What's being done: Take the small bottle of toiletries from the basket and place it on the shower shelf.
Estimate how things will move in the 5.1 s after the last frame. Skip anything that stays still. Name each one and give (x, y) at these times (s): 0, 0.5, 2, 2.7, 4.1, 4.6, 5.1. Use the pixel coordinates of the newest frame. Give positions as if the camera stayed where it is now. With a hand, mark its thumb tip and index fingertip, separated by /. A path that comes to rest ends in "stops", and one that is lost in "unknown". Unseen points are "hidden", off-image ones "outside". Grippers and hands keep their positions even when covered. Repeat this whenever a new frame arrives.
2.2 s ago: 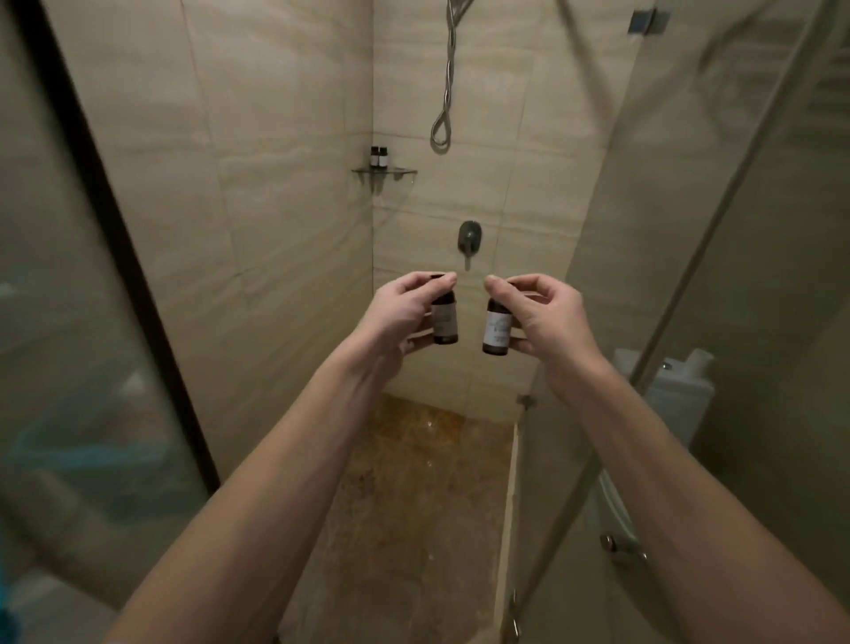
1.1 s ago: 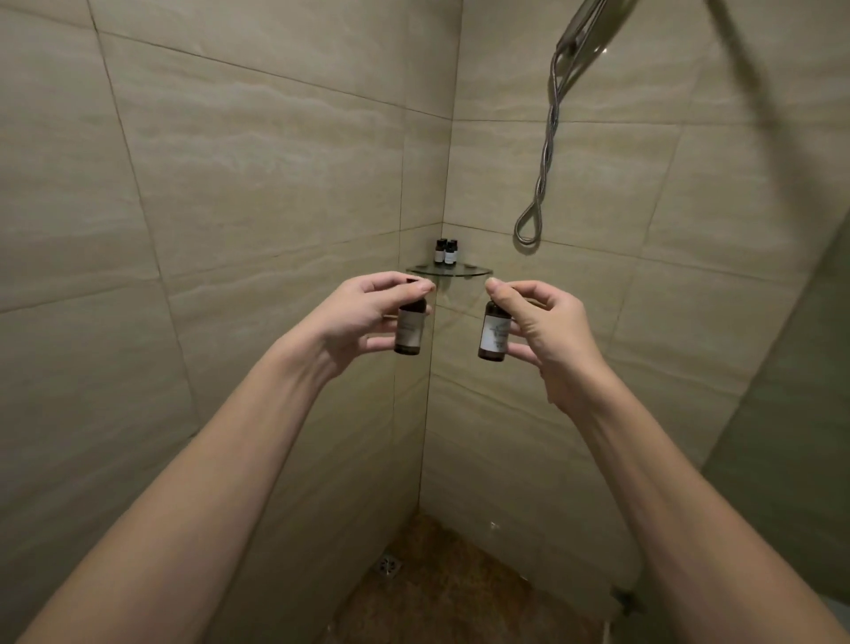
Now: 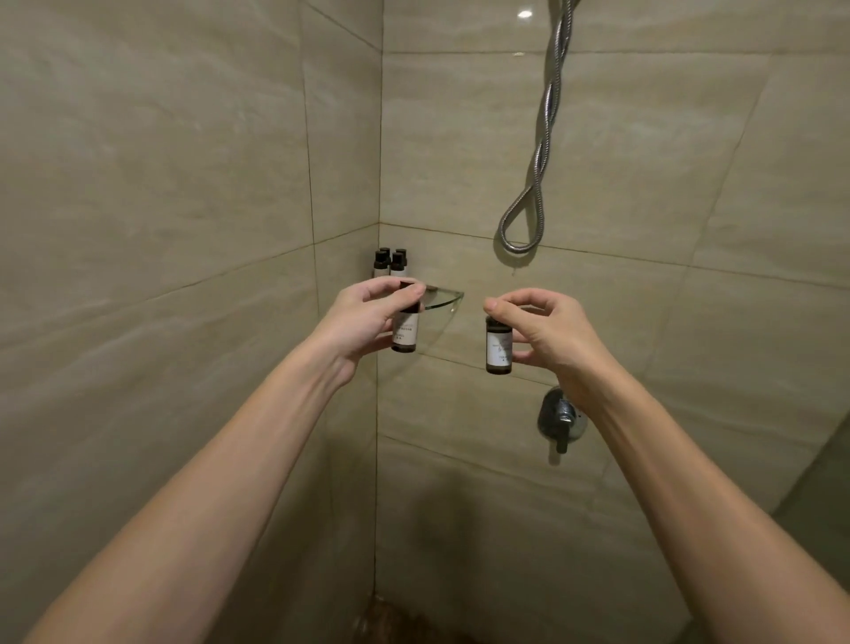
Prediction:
small dark bottle with beige label: (406, 320) (369, 275) (375, 286) (374, 281) (368, 278) hidden hidden
small dark bottle with white label: (499, 343) (436, 291) (399, 288) (394, 285) (387, 279) hidden hidden
left hand: (425, 289)/(424, 291) (387, 244)/(390, 245) (379, 289)/(368, 262) (383, 285)/(364, 262) (368, 436)/(360, 424) outside (400, 634)/(399, 641)
right hand: (484, 302)/(490, 310) (431, 257)/(437, 261) (391, 289)/(397, 281) (386, 285)/(397, 279) (463, 403)/(468, 410) outside outside

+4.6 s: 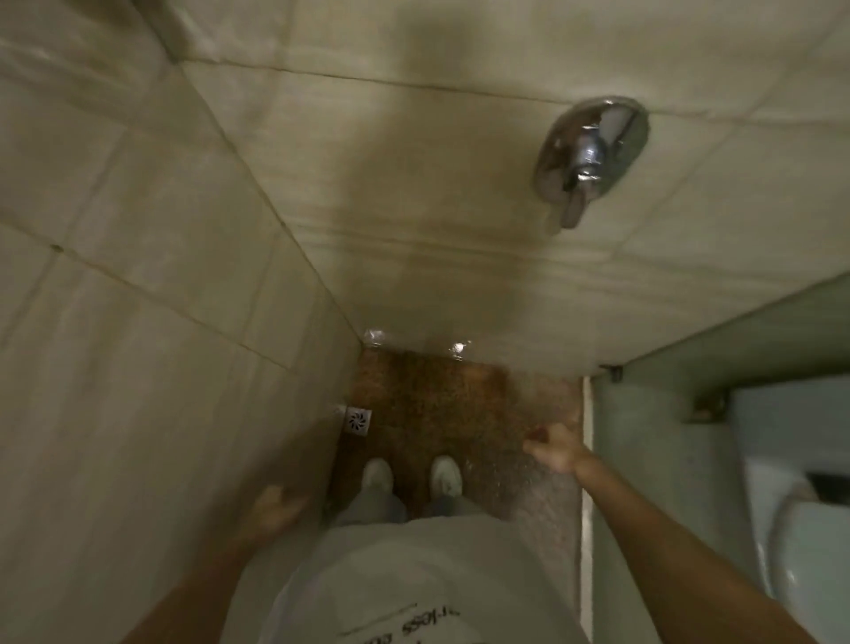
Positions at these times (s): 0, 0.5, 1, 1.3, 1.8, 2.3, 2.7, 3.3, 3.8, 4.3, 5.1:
left hand: (300, 508)/(301, 511) (366, 455)/(367, 460) (518, 540)/(509, 537) outside outside outside outside outside unknown
right hand: (520, 447)/(527, 457) (538, 630)/(531, 637) outside outside outside unknown

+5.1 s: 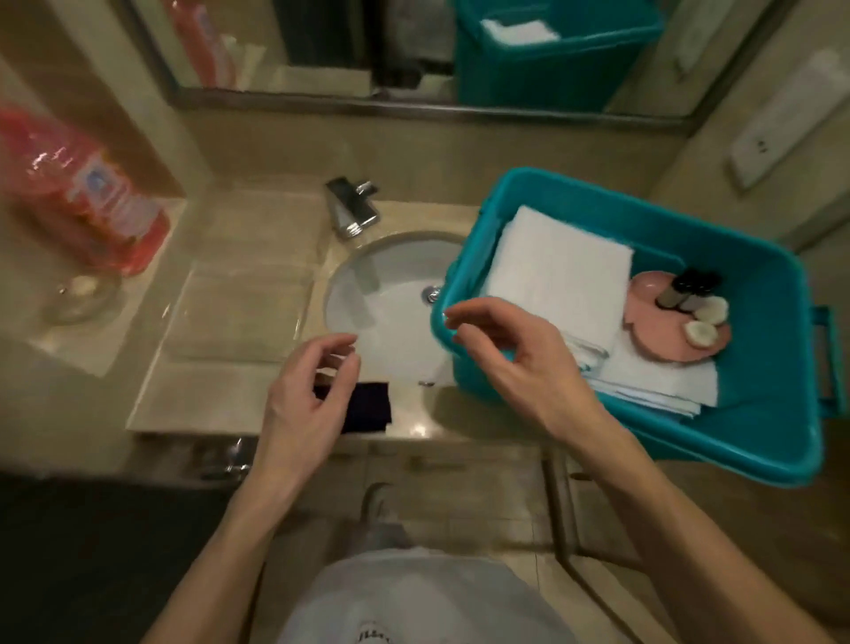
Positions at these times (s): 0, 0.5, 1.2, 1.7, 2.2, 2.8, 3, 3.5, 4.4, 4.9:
small dark bottle with beige label: (675, 292) (675, 292) (675, 292) (675, 284) (645, 251) (647, 244) (732, 252) outside hidden hidden
small dark bottle with white label: (697, 293) (697, 293) (697, 293) (702, 290) (688, 269) (724, 267) outside hidden hidden hidden
left hand: (351, 358)/(356, 339) (557, 270)/(564, 242) (689, 268)/(687, 252) (693, 282)/(696, 270) (669, 214)/(668, 217) (679, 196)/(686, 204) (788, 197)/(788, 207) unknown
right hand: (463, 330)/(449, 318) (644, 346)/(643, 330) (723, 293)/(734, 270) (710, 283)/(712, 272) (712, 238)/(708, 253) (768, 219)/(766, 231) outside unknown

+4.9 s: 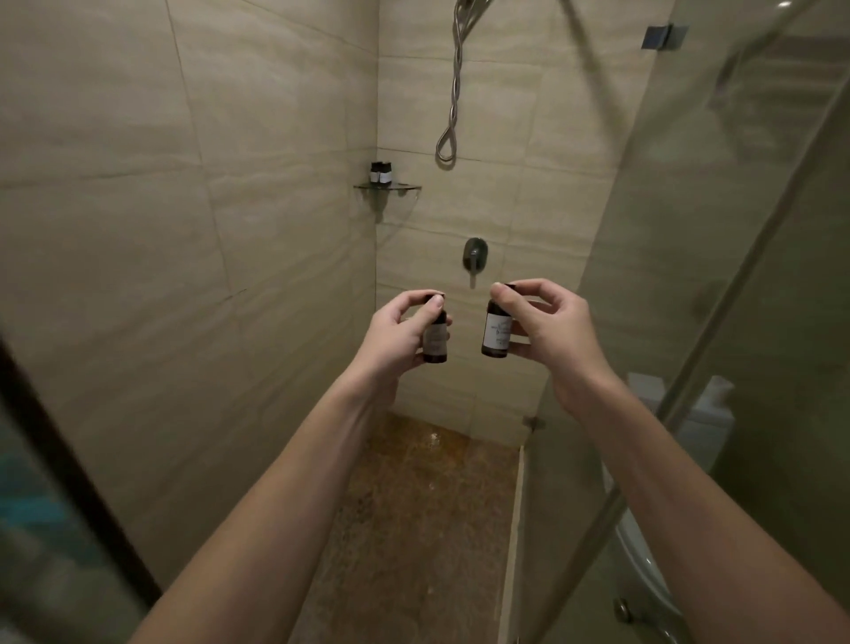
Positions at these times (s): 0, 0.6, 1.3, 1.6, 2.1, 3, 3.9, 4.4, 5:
small dark bottle with beige label: (434, 332) (397, 212) (341, 189) (343, 179) (364, 177) (371, 174) stops
small dark bottle with white label: (498, 324) (448, 202) (390, 183) (381, 180) (390, 175) (383, 172) stops
left hand: (442, 296)/(446, 298) (397, 190)/(402, 191) (342, 171)/(347, 173) (344, 164)/(349, 166) (364, 165)/(368, 165) (371, 166)/(374, 164) (375, 181)/(367, 166) stops
right hand: (496, 285)/(500, 291) (447, 179)/(448, 187) (389, 166)/(392, 172) (382, 164)/(386, 169) (389, 163)/(393, 168) (380, 166)/(384, 166) (380, 180)/(387, 175) stops

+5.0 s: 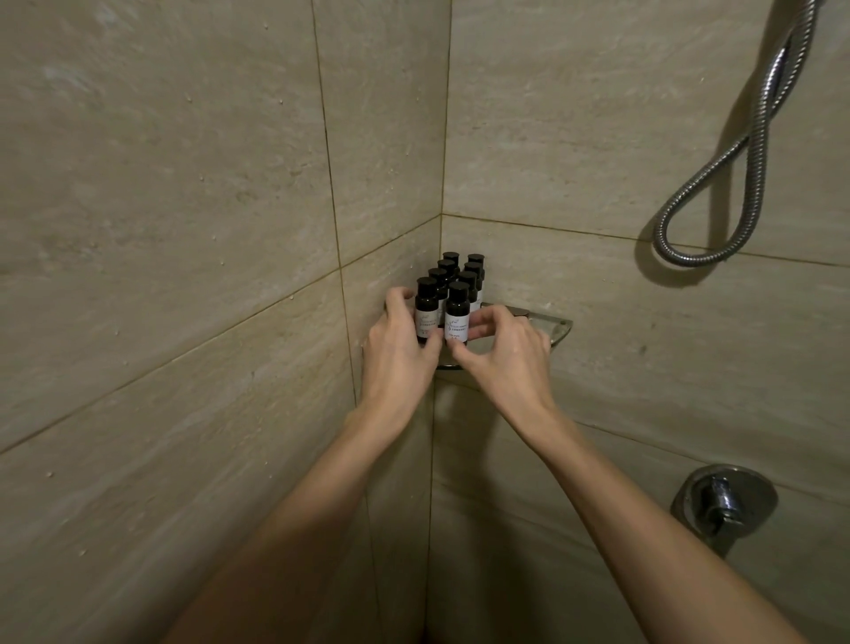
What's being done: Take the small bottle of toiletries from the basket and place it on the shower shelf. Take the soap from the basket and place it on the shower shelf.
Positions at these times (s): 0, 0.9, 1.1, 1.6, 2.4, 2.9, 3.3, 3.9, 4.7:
left hand: (441, 328)/(412, 292) outside outside outside outside outside unknown
right hand: (449, 332)/(469, 319) outside outside outside unknown

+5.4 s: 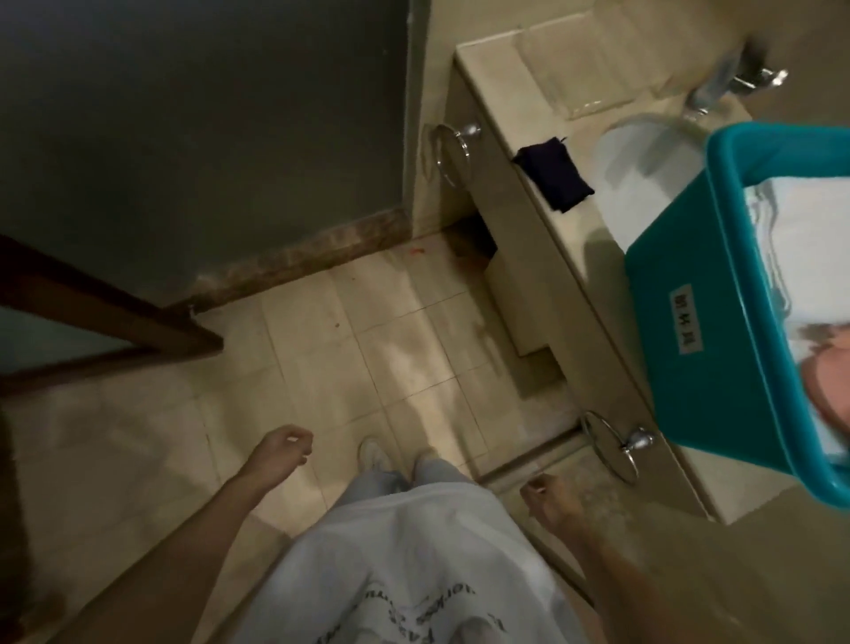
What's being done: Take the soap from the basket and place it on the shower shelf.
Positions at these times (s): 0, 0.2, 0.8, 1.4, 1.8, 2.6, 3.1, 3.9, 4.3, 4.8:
left hand: (307, 441)/(312, 442) (311, 337)/(317, 338) (357, 254)/(356, 262) (725, 62)/(744, 45) outside outside outside outside outside outside
right hand: (526, 495)/(529, 499) (513, 476)/(513, 482) (530, 257)/(527, 259) (838, 97)/(831, 90) outside outside outside outside outside outside

